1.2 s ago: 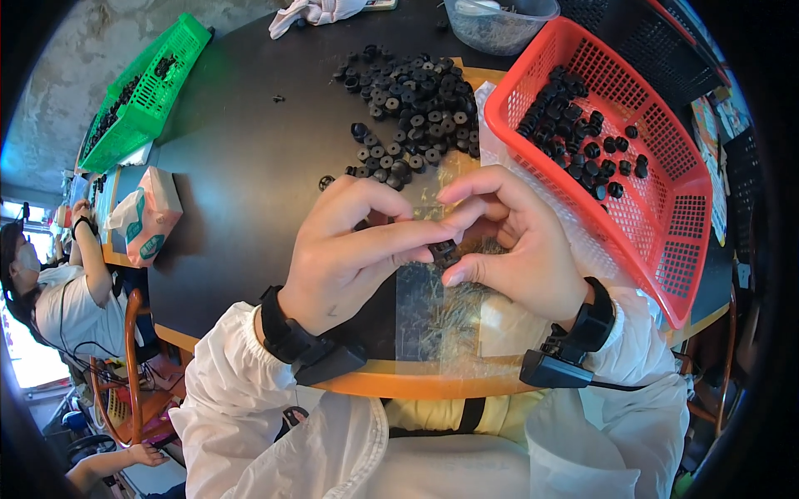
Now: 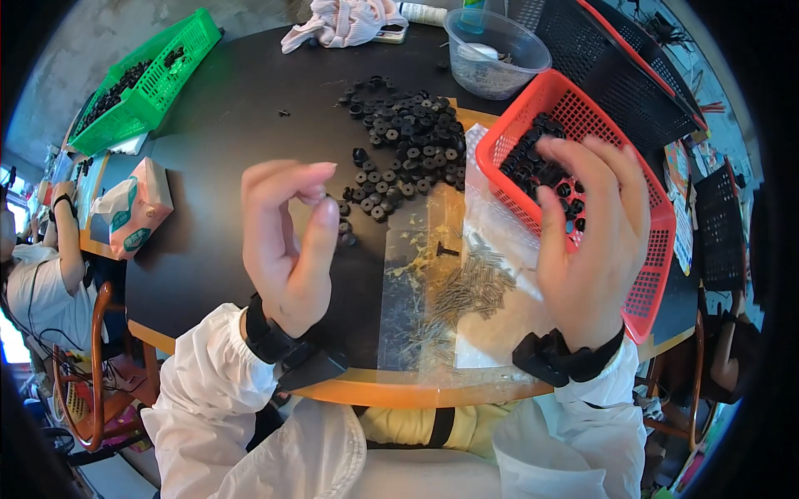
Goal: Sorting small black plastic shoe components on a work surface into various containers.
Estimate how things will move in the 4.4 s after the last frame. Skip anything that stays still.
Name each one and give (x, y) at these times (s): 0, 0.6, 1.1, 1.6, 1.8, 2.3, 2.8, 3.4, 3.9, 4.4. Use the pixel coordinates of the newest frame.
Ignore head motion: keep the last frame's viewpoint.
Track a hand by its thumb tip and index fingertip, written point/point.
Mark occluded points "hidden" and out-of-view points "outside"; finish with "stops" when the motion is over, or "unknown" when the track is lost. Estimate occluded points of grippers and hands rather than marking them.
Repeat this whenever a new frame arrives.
small black plastic disc: hidden hidden (436, 193) (441, 233) (432, 238) (428, 248) (435, 256) (446, 239) (438, 251) (432, 250)
thin metal pin: hidden hidden hidden (412, 229) (418, 237) hidden hidden (436, 235) (427, 249) (420, 248)
small black plastic disc: hidden hidden hidden hidden hidden hidden hidden hidden (359, 244) (397, 247)
left hand: (343, 216)/(335, 180) (395, 251)/(408, 245) (410, 308)/(414, 302) (396, 238)/(408, 221) (402, 246)/(407, 230) (400, 260)/(411, 244) (407, 267)/(425, 249) (340, 235)/(345, 212) (344, 254)/(346, 236) (383, 260)/(398, 236)
right hand: (538, 206)/(544, 165) (454, 230)/(437, 201) (451, 229)/(443, 209) (436, 249)/(443, 218) (430, 256)/(442, 228) (428, 267)/(431, 240) (435, 276)/(431, 240) (448, 253)/(444, 223) (440, 269)/(436, 237) (435, 270)/(432, 237)

